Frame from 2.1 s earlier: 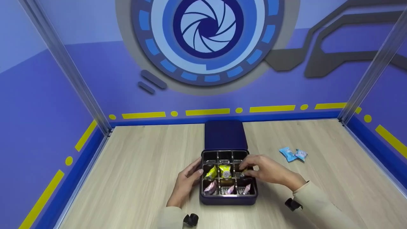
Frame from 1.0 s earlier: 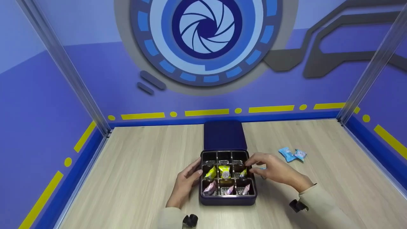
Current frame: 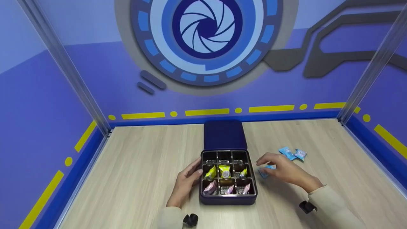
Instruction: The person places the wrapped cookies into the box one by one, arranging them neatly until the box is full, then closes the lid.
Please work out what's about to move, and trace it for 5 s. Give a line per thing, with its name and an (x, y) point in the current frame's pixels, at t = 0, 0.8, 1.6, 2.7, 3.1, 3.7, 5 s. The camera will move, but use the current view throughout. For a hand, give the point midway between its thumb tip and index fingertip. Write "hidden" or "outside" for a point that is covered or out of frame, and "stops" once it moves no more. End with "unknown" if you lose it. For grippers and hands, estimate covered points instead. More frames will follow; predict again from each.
blue wrapped cookie: (266, 171) (266, 171) (265, 171) (265, 168) (265, 167) (265, 166) (262, 156)
right hand: (261, 170) (266, 171) (269, 173) (267, 169) (266, 168) (266, 168) (263, 158)

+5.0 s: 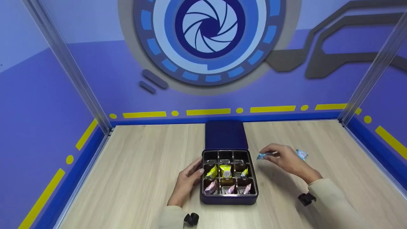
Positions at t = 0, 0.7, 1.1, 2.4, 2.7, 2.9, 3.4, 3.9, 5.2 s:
blue wrapped cookie: (263, 156) (257, 151) (251, 151) (235, 151) (231, 151) (229, 151) (223, 150) (217, 152) (209, 158)
right hand: (264, 158) (257, 154) (252, 153) (236, 153) (231, 153) (229, 153) (223, 152) (217, 154) (209, 159)

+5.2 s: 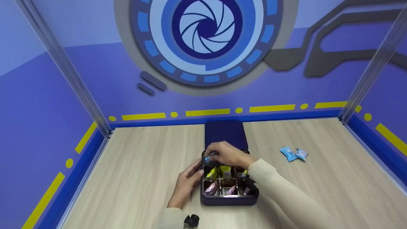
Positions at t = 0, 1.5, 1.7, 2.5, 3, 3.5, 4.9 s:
right hand: (209, 160) (210, 160) (210, 160) (219, 153) (225, 152) (231, 151) (261, 147)

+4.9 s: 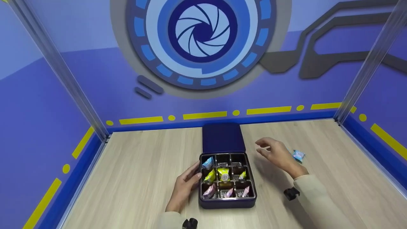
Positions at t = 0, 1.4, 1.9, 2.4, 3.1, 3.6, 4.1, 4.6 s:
right hand: (258, 149) (275, 150) (281, 151) (283, 154) (285, 157) (286, 157) (285, 155) (283, 155)

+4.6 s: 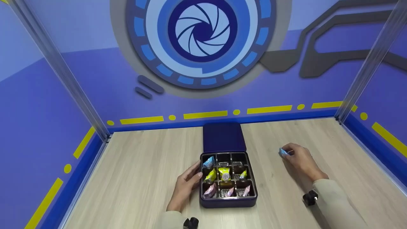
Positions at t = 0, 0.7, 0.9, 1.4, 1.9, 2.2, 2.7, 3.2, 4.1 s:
blue wrapped cookie: (284, 153) (280, 152) (279, 151) (274, 150) (267, 149) (263, 148) (258, 148) (253, 148) (244, 150)
right hand: (284, 154) (282, 153) (281, 153) (276, 152) (269, 151) (264, 150) (259, 150) (254, 150) (245, 152)

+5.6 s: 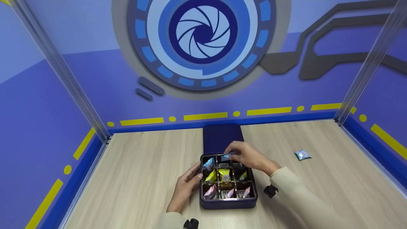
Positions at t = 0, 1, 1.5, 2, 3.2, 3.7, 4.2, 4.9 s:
blue wrapped cookie: (227, 157) (223, 161) (223, 162) (222, 164) (226, 163) stops
right hand: (228, 159) (224, 162) (224, 163) (224, 163) (233, 158) (241, 157) (254, 155) (271, 153)

